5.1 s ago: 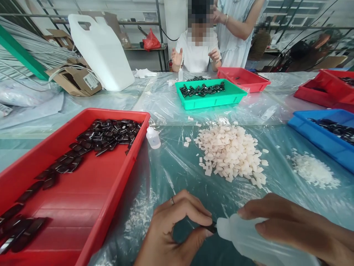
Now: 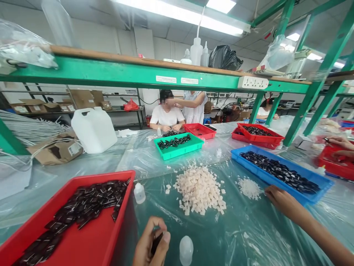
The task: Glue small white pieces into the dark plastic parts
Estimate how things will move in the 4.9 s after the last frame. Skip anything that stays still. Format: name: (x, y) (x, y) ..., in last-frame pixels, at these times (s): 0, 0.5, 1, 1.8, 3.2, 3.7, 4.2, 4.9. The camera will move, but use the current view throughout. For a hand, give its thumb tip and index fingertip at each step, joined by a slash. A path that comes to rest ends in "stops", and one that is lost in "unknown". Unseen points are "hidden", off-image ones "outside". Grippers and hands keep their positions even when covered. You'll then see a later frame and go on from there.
small translucent white piece: hidden hidden hidden (165, 230) (163, 236) hidden hidden hidden
right hand: (262, 195)/(264, 194) (260, 192)/(265, 194) (211, 197)/(210, 201) (166, 223)/(166, 232) (167, 245)/(160, 239) (268, 164)/(265, 163) (234, 216)/(227, 211) outside/(183, 249)

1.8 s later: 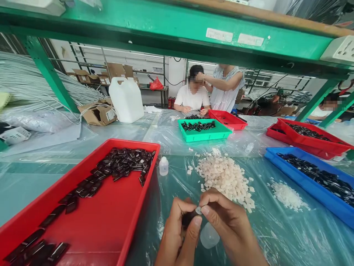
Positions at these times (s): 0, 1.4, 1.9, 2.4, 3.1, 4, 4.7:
translucent glue squeeze bottle: (210, 236) (210, 236) (210, 236) (210, 236) (210, 238) (224, 205) (234, 213)
dark plastic part: hidden hidden hidden hidden hidden (196, 202) (200, 210)
small translucent white piece: (199, 211) (200, 218) hidden hidden hidden hidden hidden
right hand: (202, 204)/(200, 213) (205, 229)/(197, 219) (347, 175)/(337, 172) (278, 222)/(265, 213) (211, 253)/(207, 232) (224, 212)/(218, 194) (235, 224)/(228, 203)

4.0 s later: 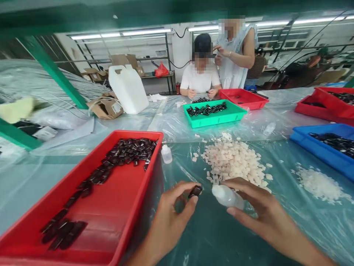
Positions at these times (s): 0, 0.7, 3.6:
translucent glue squeeze bottle: (228, 197) (239, 208) hidden
dark plastic part: (195, 192) (199, 201) (202, 205)
left hand: (197, 197)/(203, 190) (198, 205)/(206, 197) (201, 208)/(208, 202)
right hand: (227, 205)/(221, 185) (240, 219)/(230, 197) unknown

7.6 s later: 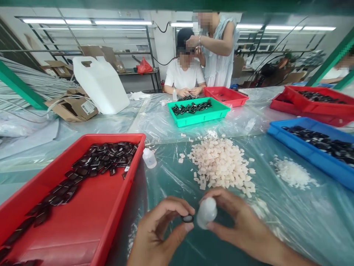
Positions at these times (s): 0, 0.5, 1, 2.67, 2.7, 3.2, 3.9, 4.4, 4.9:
translucent glue squeeze bottle: (206, 212) (200, 228) stops
dark plastic part: (187, 218) (177, 207) (176, 217) (165, 210) (164, 208) (166, 209) (168, 210) (172, 227) (168, 234)
small white piece: hidden hidden hidden (172, 201) (171, 199) (174, 201) (178, 203) (183, 222) hidden
small translucent white piece: hidden hidden hidden hidden hidden hidden hidden (190, 227) (179, 230)
left hand: (190, 218)/(186, 218) (181, 210)/(178, 208) (183, 218)/(179, 218) (172, 209)/(169, 193) (172, 210)/(170, 190) unknown
right hand: (208, 225)/(205, 207) (226, 194)/(224, 190) (238, 203)/(220, 201) (242, 183)/(234, 168) (256, 179)/(249, 167) (289, 186)/(287, 180) (284, 186)/(285, 185) (200, 229)/(195, 232) (190, 232)/(175, 232)

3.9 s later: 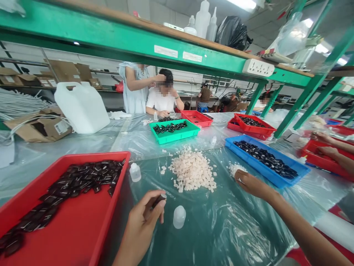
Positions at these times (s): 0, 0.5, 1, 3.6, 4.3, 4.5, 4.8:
dark plastic part: (158, 201) (161, 207) (159, 209) hidden hidden hidden hidden
small white piece: (164, 196) (168, 202) hidden hidden hidden hidden hidden
left hand: (164, 198)/(164, 197) (168, 205)/(170, 204) (167, 205)/(171, 207) (164, 206)/(165, 196) (13, 256)/(13, 247) (54, 229)/(53, 217) (79, 208)/(76, 200)
right hand: (232, 181)/(233, 180) (177, 200)/(175, 203) (172, 203)/(164, 204) (264, 151)/(264, 151) unknown

